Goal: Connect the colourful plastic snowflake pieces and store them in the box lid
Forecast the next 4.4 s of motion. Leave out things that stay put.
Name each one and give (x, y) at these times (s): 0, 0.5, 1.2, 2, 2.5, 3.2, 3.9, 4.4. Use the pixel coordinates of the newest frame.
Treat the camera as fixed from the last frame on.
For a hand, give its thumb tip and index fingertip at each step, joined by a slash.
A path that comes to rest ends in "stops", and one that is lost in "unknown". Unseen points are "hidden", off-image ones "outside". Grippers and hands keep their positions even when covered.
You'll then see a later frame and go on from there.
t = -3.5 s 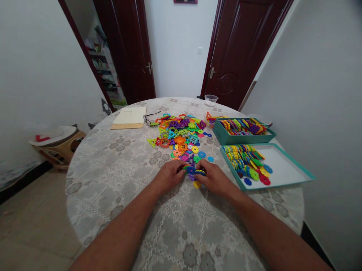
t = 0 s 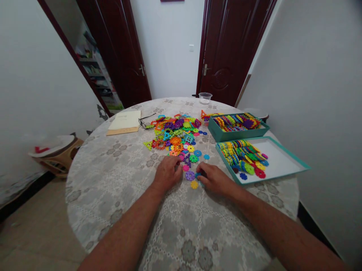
small stack of blue and yellow snowflake pieces: (198, 175) (205, 181) (204, 181) (198, 185) (197, 184) (199, 175) (196, 172) (194, 171)
left hand: (180, 166)/(182, 163) (187, 169)/(186, 165) (189, 171)/(186, 167) (185, 170)/(185, 169) (190, 189)/(190, 185) (190, 180)/(189, 177) (187, 179)/(185, 173) (186, 177)/(184, 172)
right hand: (199, 177)/(198, 176) (208, 184)/(202, 178) (206, 185)/(202, 180) (198, 189)/(194, 185) (198, 188)/(196, 184) (196, 180)/(191, 177) (196, 177)/(191, 172) (193, 176)/(189, 169)

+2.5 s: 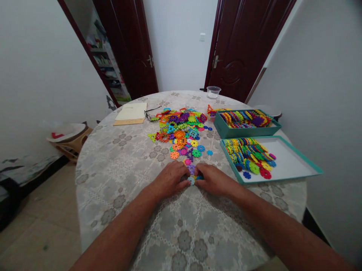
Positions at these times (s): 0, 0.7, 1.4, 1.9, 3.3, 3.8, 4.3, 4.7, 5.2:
small stack of blue and yellow snowflake pieces: (197, 178) (199, 170) (197, 166) (195, 165) stops
orange snowflake piece: hidden hidden hidden hidden hidden hidden (178, 159) (177, 164) (184, 168)
left hand: (190, 183)/(190, 178) (190, 174)/(189, 170) (188, 172)/(186, 166) (186, 170)/(185, 165) (186, 171)/(186, 164) (180, 166)/(183, 159) (178, 162)/(178, 155) (178, 166)/(180, 159) (182, 171)/(181, 167)
right hand: (198, 182)/(196, 178) (197, 175)/(192, 171) (197, 171)/(192, 166) (194, 170)/(190, 163) (192, 170)/(189, 165) (193, 171)/(189, 164) (192, 171)/(187, 162) (194, 170)/(188, 166) (195, 171)/(187, 166)

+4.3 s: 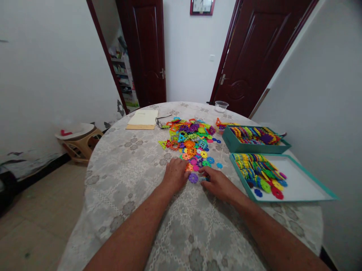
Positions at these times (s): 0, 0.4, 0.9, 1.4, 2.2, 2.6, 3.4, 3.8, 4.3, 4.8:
small stack of blue and yellow snowflake pieces: (203, 178) (204, 178) (205, 178) (205, 178) (207, 173) (254, 154) hidden hidden hidden hidden
orange snowflake piece: (189, 168) (188, 173) (194, 178) (197, 177) (202, 172) (251, 152) hidden hidden hidden hidden
green snowflake piece: (206, 163) (206, 163) (206, 163) (206, 163) (206, 163) (206, 163) (206, 163) (206, 163) (205, 160) (214, 162)
left hand: (188, 171)/(189, 164) (190, 175)/(192, 169) (192, 181)/(191, 176) (196, 180)/(194, 176) (203, 177)/(204, 175) (198, 183)/(200, 174) (198, 178)/(197, 176) (192, 172)/(194, 168) (196, 176)/(197, 170) (195, 175)/(194, 171)
right hand: (204, 182)/(198, 172) (206, 181)/(200, 176) (206, 182)/(198, 176) (206, 183)/(199, 178) (206, 176)/(203, 174) (253, 154)/(252, 154) (206, 176)/(204, 172) (202, 174)/(201, 169) (207, 165)/(206, 162) (219, 160)/(216, 161)

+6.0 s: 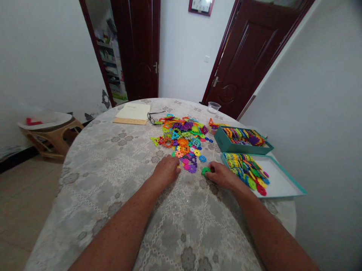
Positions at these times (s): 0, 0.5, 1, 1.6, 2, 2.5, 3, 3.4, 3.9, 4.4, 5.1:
green snowflake piece: (206, 171) (213, 164) (213, 163) (202, 170) (199, 169) (196, 171) (224, 155) (255, 160) hidden hidden hidden
left hand: (178, 169)/(178, 167) (185, 169)/(187, 166) (187, 169)/(190, 165) (186, 172)/(186, 175) (185, 172)/(185, 176) (188, 171)/(190, 172) (192, 168)/(193, 165) (189, 174)/(191, 165) (191, 175)/(191, 169) (191, 176)/(189, 173) (191, 174)/(192, 169)
right hand: (206, 174)/(210, 174) (214, 166)/(213, 158) (212, 166)/(211, 163) (201, 174)/(196, 172) (195, 174)/(197, 174) (192, 175)/(190, 167) (222, 157)/(222, 156) (255, 161)/(256, 159) (206, 163)/(204, 156) (201, 164)/(202, 159) (200, 162)/(203, 159)

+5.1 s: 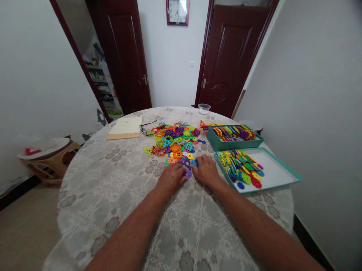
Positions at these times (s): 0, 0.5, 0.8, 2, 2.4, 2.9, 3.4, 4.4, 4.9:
blue snowflake piece: (194, 163) (196, 165) (197, 167) (189, 173) (190, 173) (191, 172) (185, 176) (184, 173) hidden
pink snowflake piece: hidden (183, 173) (182, 173) (180, 176) (180, 176) (180, 176) (180, 177) (181, 172) (213, 151)
purple snowflake piece: (188, 174) (188, 174) (188, 174) (188, 174) (188, 174) (188, 174) (186, 174) (183, 173) (214, 153)
left hand: (186, 178)/(186, 173) (183, 175)/(181, 173) (180, 177)/(179, 174) (173, 178)/(173, 176) (175, 178)/(175, 174) (174, 179)/(175, 175) (173, 179)/(174, 177) (178, 174)/(179, 176) (181, 171)/(180, 173)
right hand: (194, 166)/(197, 162) (197, 167)/(198, 164) (198, 169)/(199, 165) (190, 179)/(188, 173) (190, 179)/(185, 171) (188, 177)/(184, 174) (182, 181)/(182, 175) (179, 177)/(175, 169) (209, 154)/(211, 156)

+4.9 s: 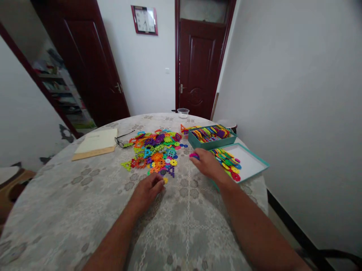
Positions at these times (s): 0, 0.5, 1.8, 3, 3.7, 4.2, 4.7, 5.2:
orange square lattice piece: hidden (158, 165) (155, 162) (165, 192) stops
orange round gear piece: (157, 157) (157, 157) hidden (181, 165) (170, 176) hidden hidden hidden
yellow snowflake piece: hidden hidden hidden hidden hidden hidden (170, 171) (162, 179)
left hand: (165, 181)/(164, 184) (155, 178)/(156, 180) (148, 179)/(150, 171) (162, 182)/(161, 172) (163, 176)/(164, 170) (148, 172)/(147, 170) (147, 173)/(144, 168) (162, 181)/(161, 176)
right hand: (191, 159)/(193, 160) (220, 150)/(223, 149) (156, 167)/(157, 155) (181, 166)/(178, 163) (171, 179)/(166, 171) (166, 180)/(165, 168) (172, 170)/(169, 164) (168, 178)/(158, 171)

